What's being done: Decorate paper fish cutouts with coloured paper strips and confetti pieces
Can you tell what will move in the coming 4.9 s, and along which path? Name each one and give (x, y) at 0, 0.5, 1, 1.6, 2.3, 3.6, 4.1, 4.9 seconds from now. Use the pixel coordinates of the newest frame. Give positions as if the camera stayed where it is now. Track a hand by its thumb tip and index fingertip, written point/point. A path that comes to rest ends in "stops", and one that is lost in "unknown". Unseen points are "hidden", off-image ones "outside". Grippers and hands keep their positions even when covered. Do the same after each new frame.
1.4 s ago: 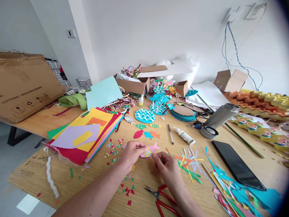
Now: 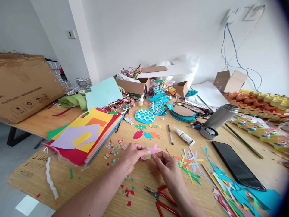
pink paper fish cutout: (149, 153) (149, 153) (149, 154) (150, 154) (142, 141) (140, 141) (140, 141) (147, 149)
yellow paper strip: (149, 154) (149, 154) (150, 154) (150, 154) (143, 143) hidden hidden (149, 150)
light blue paper strip: hidden hidden hidden hidden (148, 157) (148, 157) (150, 155) (154, 151)
left hand: (154, 151)/(153, 154) (154, 150)/(151, 154) (155, 151)/(152, 154) (154, 152)/(153, 154) (145, 140)/(143, 142) (143, 140)/(142, 141) (143, 140)/(141, 141) (148, 147)/(148, 147)
right hand: (151, 154)/(153, 161) (151, 153)/(153, 162) (151, 154)/(153, 163) (150, 154)/(155, 165) (155, 151)/(155, 158) (155, 155)/(150, 157) (151, 158)/(149, 162) (156, 152)/(155, 152)

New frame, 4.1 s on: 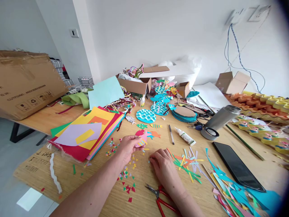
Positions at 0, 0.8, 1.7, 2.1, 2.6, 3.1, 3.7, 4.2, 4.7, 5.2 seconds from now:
pink paper fish cutout: (141, 140) (148, 147) (152, 151) (155, 153) (152, 149) stops
yellow paper strip: hidden (151, 149) (155, 154) (156, 156) (153, 153) (153, 153) (152, 151) hidden hidden hidden
light blue paper strip: (152, 153) (155, 150) (162, 149) (166, 148) (159, 150) (157, 151) (158, 147) (155, 148) (154, 149) (152, 148)
left hand: (144, 139)/(143, 139) (149, 146)/(150, 145) (156, 149)/(156, 151) (155, 150)/(155, 152) (153, 148)/(154, 149) (154, 147)/(153, 149) (155, 148)/(154, 147) (156, 150)/(154, 150) (157, 150)/(155, 150) (155, 148)/(153, 148)
right hand: (152, 157)/(150, 161) (157, 151)/(156, 150) (160, 149)/(159, 154) (165, 149)/(165, 153) (158, 151)/(159, 155) (156, 151)/(157, 156) (159, 150)/(158, 153) (157, 149)/(157, 155) (159, 149)/(160, 152) (157, 149)/(157, 153)

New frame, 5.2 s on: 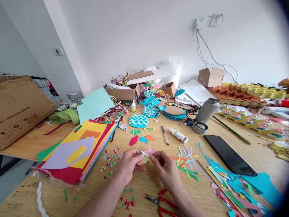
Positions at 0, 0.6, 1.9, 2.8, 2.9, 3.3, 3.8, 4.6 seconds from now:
right hand: (150, 155)/(151, 159) (150, 159)/(148, 161) (148, 156)/(150, 163) (148, 156)/(150, 164) stops

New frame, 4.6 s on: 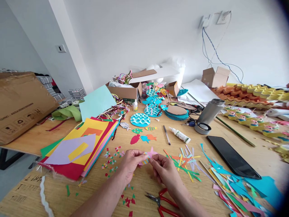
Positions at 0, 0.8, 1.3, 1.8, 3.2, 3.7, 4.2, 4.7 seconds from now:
right hand: (148, 157)/(150, 164) (149, 156)/(152, 164) (149, 156)/(152, 164) (148, 154)/(151, 164) (149, 155)/(152, 162) (148, 155)/(151, 164) (148, 157)/(152, 165) (150, 154)/(155, 169)

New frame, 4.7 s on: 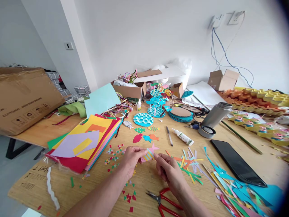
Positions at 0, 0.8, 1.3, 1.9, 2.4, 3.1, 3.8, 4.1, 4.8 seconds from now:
pink paper fish cutout: (148, 155) (136, 141) (136, 141) (136, 141) (136, 142) (148, 155) (151, 156) (151, 156) (151, 159)
light blue paper strip: (150, 153) (137, 139) (138, 139) (137, 139) hidden hidden hidden hidden hidden
yellow paper strip: hidden (144, 154) (144, 154) (139, 152) (138, 153) (158, 157) (161, 153) (161, 153) hidden
left hand: (150, 151)/(149, 155) (137, 138)/(136, 141) (137, 138)/(138, 142) (136, 138)/(136, 141) (137, 138)/(136, 141) (148, 150)/(149, 151) (149, 152)/(152, 153) (149, 152)/(150, 154) (152, 154)/(151, 156)
right hand: (153, 153)/(158, 168) (152, 155)/(153, 154) (148, 151)/(145, 152) (145, 155)/(142, 155) (143, 156)/(139, 157) (163, 151)/(163, 152) (163, 151)/(163, 152) (163, 153)/(163, 152) (156, 158)/(155, 160)

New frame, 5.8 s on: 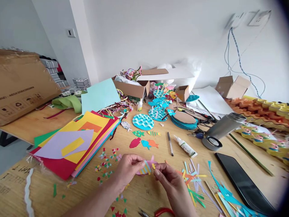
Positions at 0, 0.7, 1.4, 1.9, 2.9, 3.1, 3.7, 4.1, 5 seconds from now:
yellow paper strip: (154, 166) (150, 166) (148, 168) (148, 168) (150, 171) (148, 170) (148, 174) (148, 174) (151, 173)
right hand: (154, 170)/(153, 172) (152, 170)/(153, 173) (151, 171)/(158, 176) (151, 171)/(159, 177) (152, 169)/(151, 176) (150, 171)/(150, 178) (149, 171)/(151, 181) stops

